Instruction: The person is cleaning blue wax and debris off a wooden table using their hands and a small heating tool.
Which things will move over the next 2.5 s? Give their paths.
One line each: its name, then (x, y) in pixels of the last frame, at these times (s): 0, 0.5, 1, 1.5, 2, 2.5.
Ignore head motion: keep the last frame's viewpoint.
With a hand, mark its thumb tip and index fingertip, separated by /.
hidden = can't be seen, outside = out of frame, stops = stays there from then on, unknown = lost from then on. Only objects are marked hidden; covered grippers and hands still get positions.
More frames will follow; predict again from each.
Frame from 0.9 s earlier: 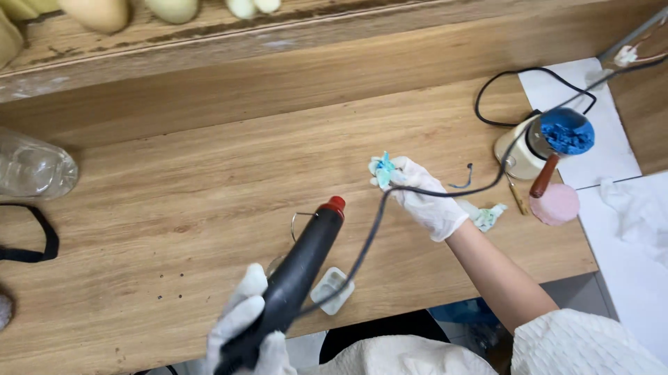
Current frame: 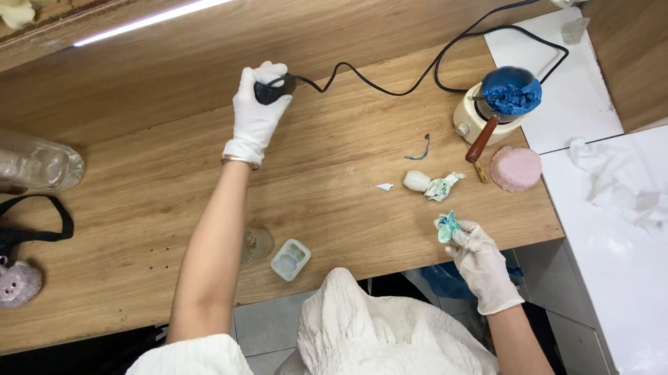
black heat gun with red nozzle: (273, 90) (258, 82) (262, 100) (276, 117) (286, 120) (290, 117)
crumpled blue-stained tissue: (447, 226) (450, 240) (434, 245) (426, 243) stops
left hand: (292, 95)/(272, 82) (281, 86)/(263, 73) (279, 112)/(264, 101) (284, 150)/(286, 152) (296, 152)/(296, 155) (299, 148)/(301, 150)
right hand: (457, 231)/(452, 222) (460, 247)/(455, 238) (443, 252)/(441, 243) (436, 252)/(434, 243) stops

